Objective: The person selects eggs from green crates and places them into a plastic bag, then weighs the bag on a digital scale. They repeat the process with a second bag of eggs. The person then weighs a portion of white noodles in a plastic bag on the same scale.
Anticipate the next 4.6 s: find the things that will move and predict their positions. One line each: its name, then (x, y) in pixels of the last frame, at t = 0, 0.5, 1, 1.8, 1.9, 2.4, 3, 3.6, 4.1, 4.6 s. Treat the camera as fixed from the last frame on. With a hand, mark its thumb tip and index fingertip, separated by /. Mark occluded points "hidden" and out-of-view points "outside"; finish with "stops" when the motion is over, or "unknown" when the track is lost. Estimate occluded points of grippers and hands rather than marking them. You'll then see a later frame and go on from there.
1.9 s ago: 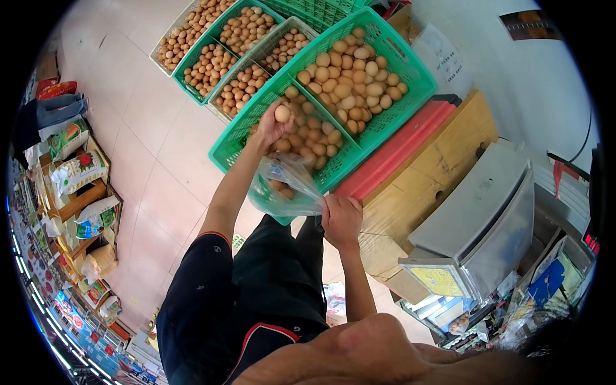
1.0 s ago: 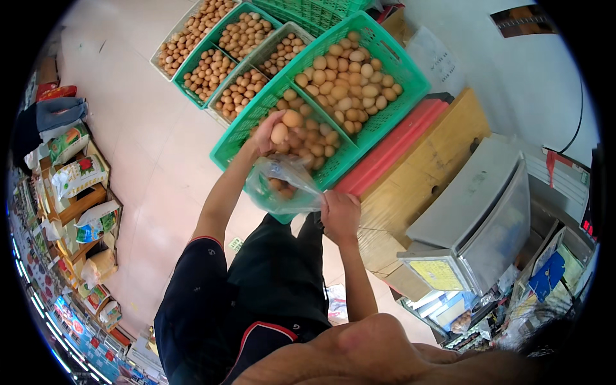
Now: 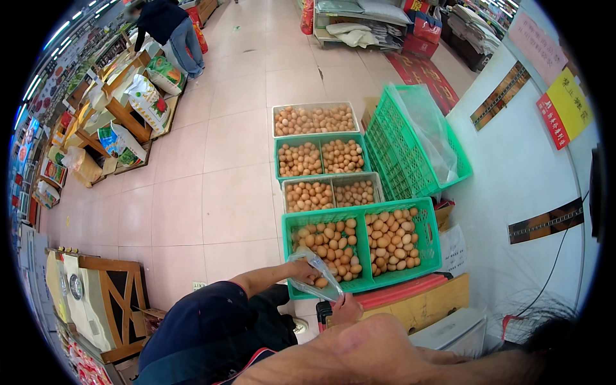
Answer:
clear plastic bag of eggs: (314, 274) (315, 276) (320, 274) (326, 282) (327, 279) (327, 281) (320, 276) stops
left hand: (313, 284)/(315, 279) (306, 281)/(317, 274) (349, 252)/(346, 254) (351, 255)/(351, 253) (347, 246)/(347, 245) (336, 262)/(343, 259) (335, 249)/(340, 251) (316, 272)/(313, 269) (309, 275)/(311, 270) (345, 223)/(345, 225)

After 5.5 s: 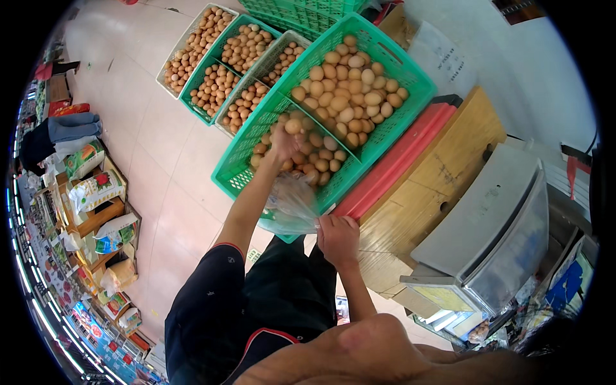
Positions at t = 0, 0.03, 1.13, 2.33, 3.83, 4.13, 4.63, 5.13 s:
brown egg: (293, 126) (292, 127) (416, 218) (422, 221) stops
left hand: (286, 120)/(298, 122) (287, 122)/(300, 125) (407, 226)/(422, 206) (315, 137)/(317, 135) (320, 148)/(317, 137) (326, 167)/(322, 157) (321, 172)/(324, 160) (282, 162)/(299, 155)
right hand: (319, 223)/(324, 224) (319, 223)/(324, 224) (318, 206)/(323, 204) (322, 216)/(321, 212) (316, 220)/(323, 223) (317, 221)/(323, 222) (320, 218)/(325, 220) (325, 214)/(328, 218)

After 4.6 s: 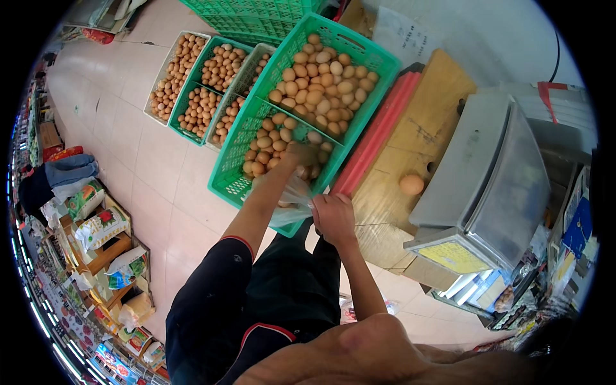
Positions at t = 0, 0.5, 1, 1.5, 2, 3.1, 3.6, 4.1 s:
clear plastic bag of eggs: (290, 202) (278, 205) (279, 204) (274, 205) (277, 200) (289, 202) stops
pair of brown eggs: hidden (273, 168) (266, 213) hidden hidden hidden hidden hidden
left hand: (312, 167)/(312, 156) (268, 158)/(283, 149) (272, 218)/(275, 208) (307, 191)/(306, 185) (293, 214)/(293, 214) (304, 134)/(306, 140) (313, 148)/(304, 138) (305, 135)/(313, 145)

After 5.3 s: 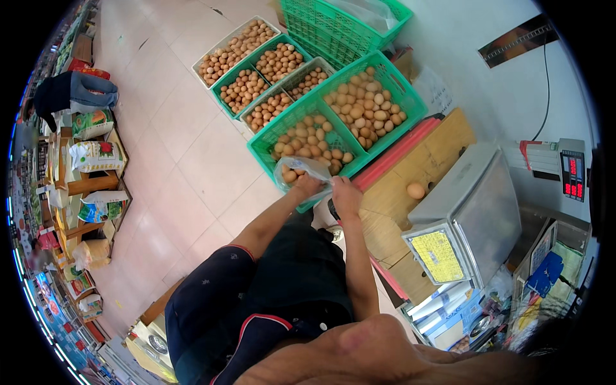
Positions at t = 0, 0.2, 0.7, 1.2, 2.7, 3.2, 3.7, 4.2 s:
clear plastic bag of eggs: (301, 177) (307, 178) (306, 176) (304, 173) (485, 251) (510, 252) (508, 233) (508, 239)
left hand: (323, 186)/(320, 180) (304, 180)/(300, 173) (280, 158)/(280, 160) (276, 153)/(283, 160) (427, 203)/(434, 183) (490, 219)/(499, 227) (492, 236)/(498, 237) (325, 158)/(329, 158)
right hand: (335, 183)/(336, 181) (336, 179)/(335, 175) (339, 170)/(333, 171) (341, 155)/(332, 161) (563, 262)/(562, 229) (561, 259)/(555, 254) (553, 226)/(551, 218) (542, 246)/(554, 238)

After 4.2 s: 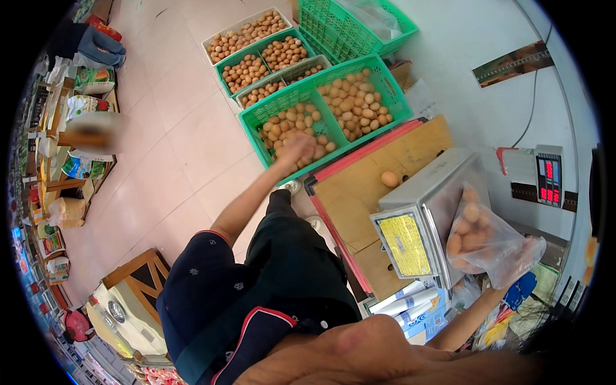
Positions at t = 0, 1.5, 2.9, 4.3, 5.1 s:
clear plastic bag of eggs: (481, 237) (481, 251) (477, 256) (485, 236) (483, 250)
left hand: (307, 137)/(312, 139) (296, 146)/(307, 137) (518, 306)/(527, 297) (486, 269)/(494, 263) (310, 155)/(314, 151)
right hand: (517, 248)/(530, 239) (462, 290)/(475, 283) (500, 270)/(510, 263) (531, 266)/(535, 266) (524, 292)/(523, 298)

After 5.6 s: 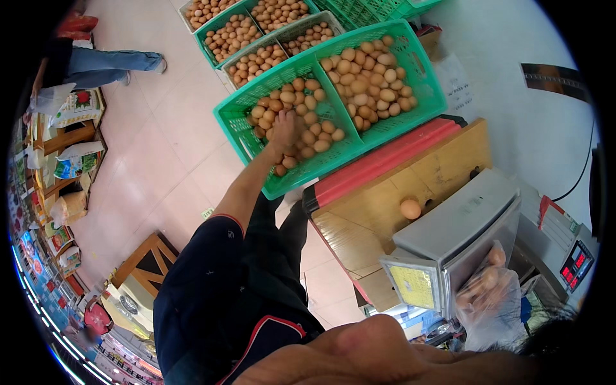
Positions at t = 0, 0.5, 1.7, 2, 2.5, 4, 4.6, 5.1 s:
clear plastic bag of eggs: (489, 296) (491, 297) (489, 343) (486, 338) (495, 314) (495, 307) stops
pair of brown eggs: hidden (257, 117) (493, 357) hidden hidden hidden hidden hidden
left hand: (294, 132)/(292, 118) (281, 123)/(268, 114) (482, 364)/(500, 355) (491, 312)/(496, 300) (480, 313)/(476, 300) (420, 241)/(424, 223) (425, 278)/(437, 264) (446, 326)/(468, 324)
right hand: (510, 357)/(504, 356) (514, 348)/(514, 345) (507, 352)/(509, 348) (515, 349)/(518, 343) (536, 327)/(538, 320) (499, 332)/(505, 322) (402, 291)/(412, 284) (402, 284)/(405, 281)

